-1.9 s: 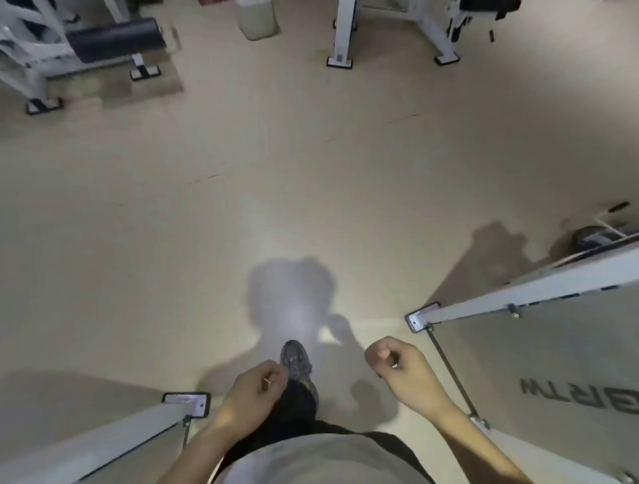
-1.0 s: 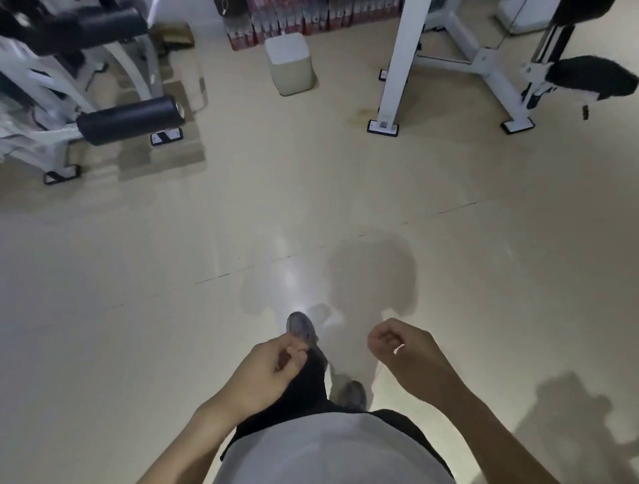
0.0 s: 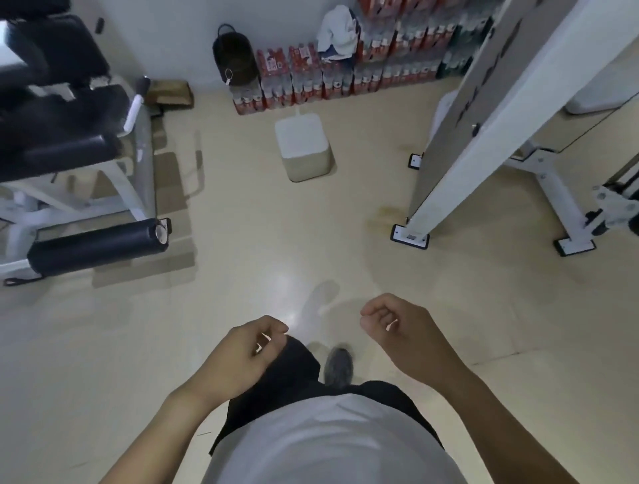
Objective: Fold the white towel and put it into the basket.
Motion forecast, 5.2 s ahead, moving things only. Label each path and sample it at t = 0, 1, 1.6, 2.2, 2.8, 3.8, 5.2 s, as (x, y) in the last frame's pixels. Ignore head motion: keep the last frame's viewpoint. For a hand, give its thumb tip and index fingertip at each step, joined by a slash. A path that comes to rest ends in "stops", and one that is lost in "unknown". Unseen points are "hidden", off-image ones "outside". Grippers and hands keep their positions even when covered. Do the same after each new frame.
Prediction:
white towel: (337, 32) (337, 32) (337, 32) (337, 32) (336, 33) (281, 28) (289, 31)
left hand: (283, 335)/(287, 339) (276, 4)/(280, 9) outside outside (328, 22)/(327, 18) (277, 6)/(279, 7) (285, 12)/(285, 11)
right hand: (363, 321)/(362, 321) outside outside outside (337, 27)/(338, 22) (287, 7)/outside (286, 9)/(285, 8)

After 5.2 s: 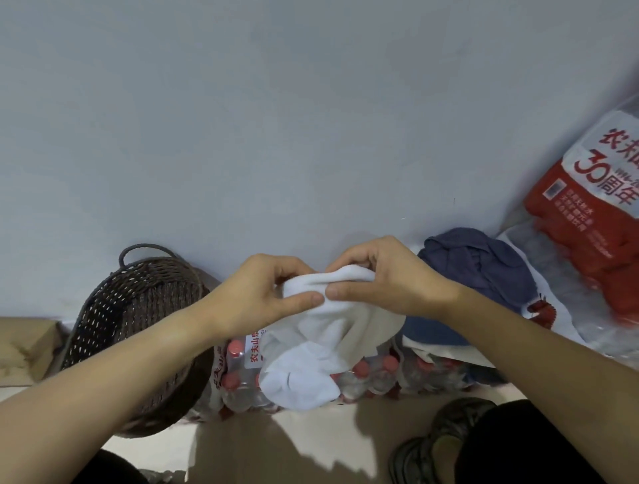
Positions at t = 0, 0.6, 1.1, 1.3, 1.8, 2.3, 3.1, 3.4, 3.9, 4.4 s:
white towel: (324, 332) (316, 331) (324, 327) (308, 331) (335, 310) (300, 320) (317, 328) (316, 315) (322, 298) (304, 319)
left hand: (323, 296)/(320, 288) (294, 313)/(258, 298) (295, 281)/(281, 275) (318, 273)/(302, 269) (279, 357)/(271, 354) (283, 273)/(279, 281) (279, 322)/(256, 338) (266, 306)/(253, 314) (252, 298)/(249, 278) (275, 271)/(277, 255)
right hand: (326, 288)/(323, 280) (340, 294)/(337, 292) (341, 301)/(345, 284) (307, 285)/(310, 275) (404, 214)/(398, 222) (349, 276)/(373, 219) (341, 249)/(348, 267) (369, 240)/(380, 252) (378, 261)/(385, 279) (333, 339)/(335, 287)

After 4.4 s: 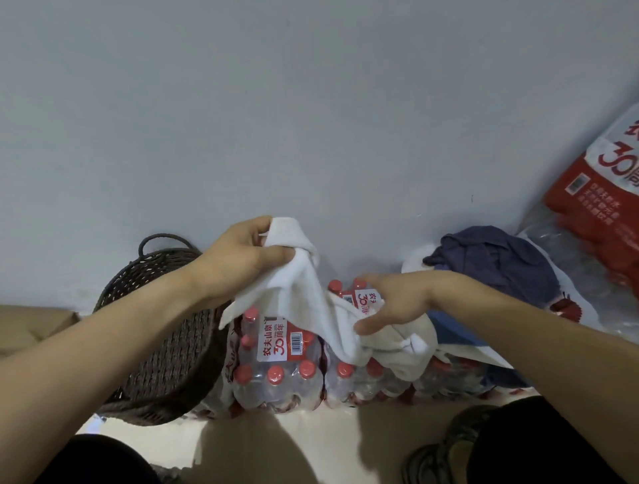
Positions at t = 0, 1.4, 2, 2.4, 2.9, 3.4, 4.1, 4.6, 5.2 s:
white towel: (321, 307) (340, 319) (366, 319) (359, 348) (323, 371) (311, 377) (313, 353) (312, 346) (312, 346)
left hand: (295, 254)/(297, 239) (315, 312)/(299, 300) (335, 315)/(318, 305) (330, 346)/(322, 343) (313, 327)/(308, 321) (295, 331)/(280, 333) (278, 285)/(270, 290) (261, 280)/(252, 275) (295, 312)/(283, 286)
right hand: (351, 326)/(352, 279) (385, 272)/(360, 266) (402, 250)/(409, 260) (379, 353)/(386, 324) (346, 391)/(351, 382) (370, 343)/(370, 332) (371, 298)/(370, 283) (370, 289)/(373, 272) (341, 329)/(350, 299)

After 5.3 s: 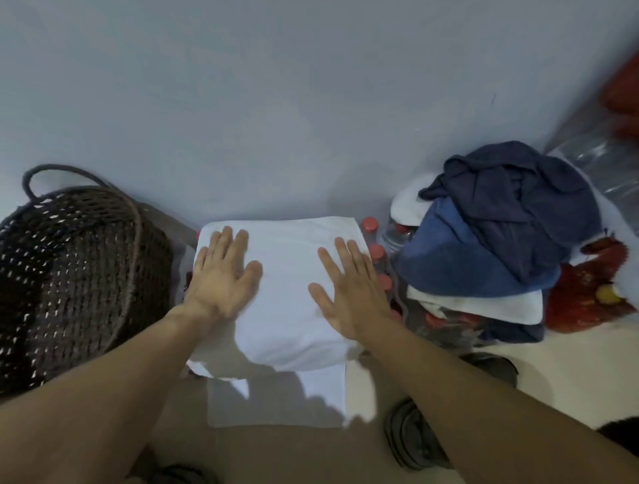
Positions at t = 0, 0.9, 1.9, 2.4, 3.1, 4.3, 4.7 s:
white towel: (280, 307) (282, 319) (286, 333) (287, 304) (285, 321) (265, 347) (263, 349)
left hand: (255, 265)/(243, 233) (210, 371)/(193, 375) (204, 302)/(181, 287) (226, 365)/(192, 361) (252, 359)/(241, 369) (251, 310)/(246, 300) (173, 267)/(179, 265)
right hand: (315, 285)/(324, 248) (338, 369)/(343, 365) (381, 301)/(398, 300) (286, 355)/(289, 330) (274, 354)/(280, 346) (235, 293)/(266, 328) (317, 394)/(326, 372)

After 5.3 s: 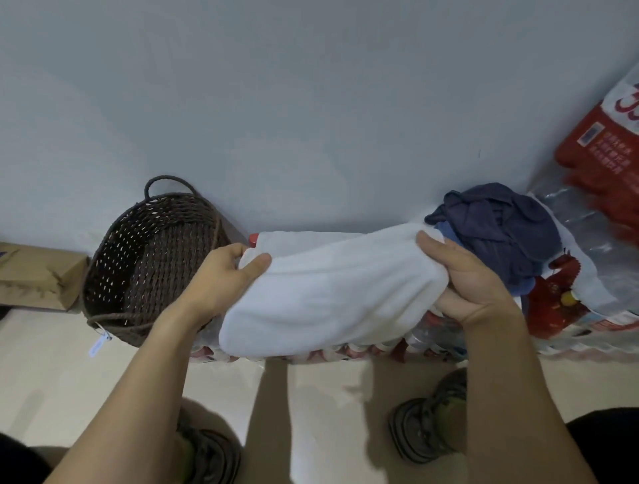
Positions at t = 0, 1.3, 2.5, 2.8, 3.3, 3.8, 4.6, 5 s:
white towel: (334, 291) (319, 291) (321, 281) (322, 280) (322, 287) (344, 302) (340, 290) (333, 289)
left hand: (267, 254)/(260, 268) (258, 235)/(258, 247) (254, 225)/(252, 222) (251, 219)/(253, 222) (247, 228)/(245, 233) (285, 256)/(273, 272) (287, 228)/(279, 227) (285, 230)/(276, 231)
right hand: (416, 238)/(396, 231) (380, 232)/(378, 249) (392, 245)/(405, 239) (402, 237)/(401, 235) (406, 243)/(410, 243) (434, 262)/(433, 272) (380, 223)/(382, 222) (286, 237)/(293, 237)

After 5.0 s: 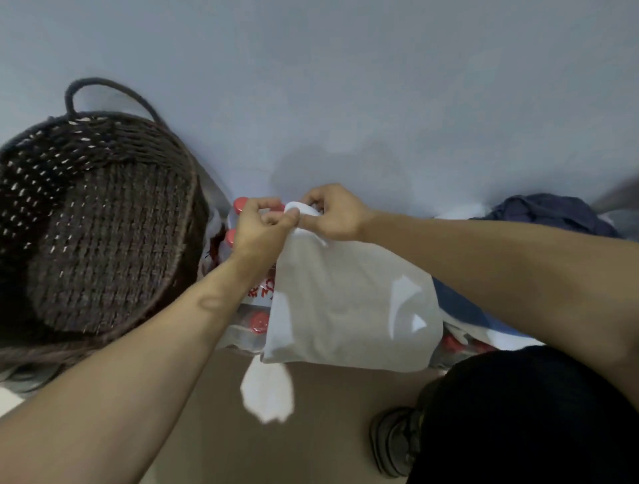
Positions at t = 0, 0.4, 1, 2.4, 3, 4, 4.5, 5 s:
white towel: (347, 299) (341, 301) (313, 305) (330, 289) (336, 307) (331, 315) (345, 319) (351, 316)
left hand: (295, 209)/(280, 205) (274, 323)/(263, 323) (236, 386)/(229, 403) (301, 258)/(292, 221) (240, 350)/(228, 329) (242, 365)/(240, 369) (249, 361)/(246, 349) (249, 365)/(242, 354)
right hand: (292, 216)/(302, 217) (283, 207)/(287, 208) (265, 189)/(277, 185) (409, 229)/(423, 235) (407, 356)/(412, 370) (402, 373)/(396, 378) (434, 342)/(431, 356) (435, 382)/(434, 363)

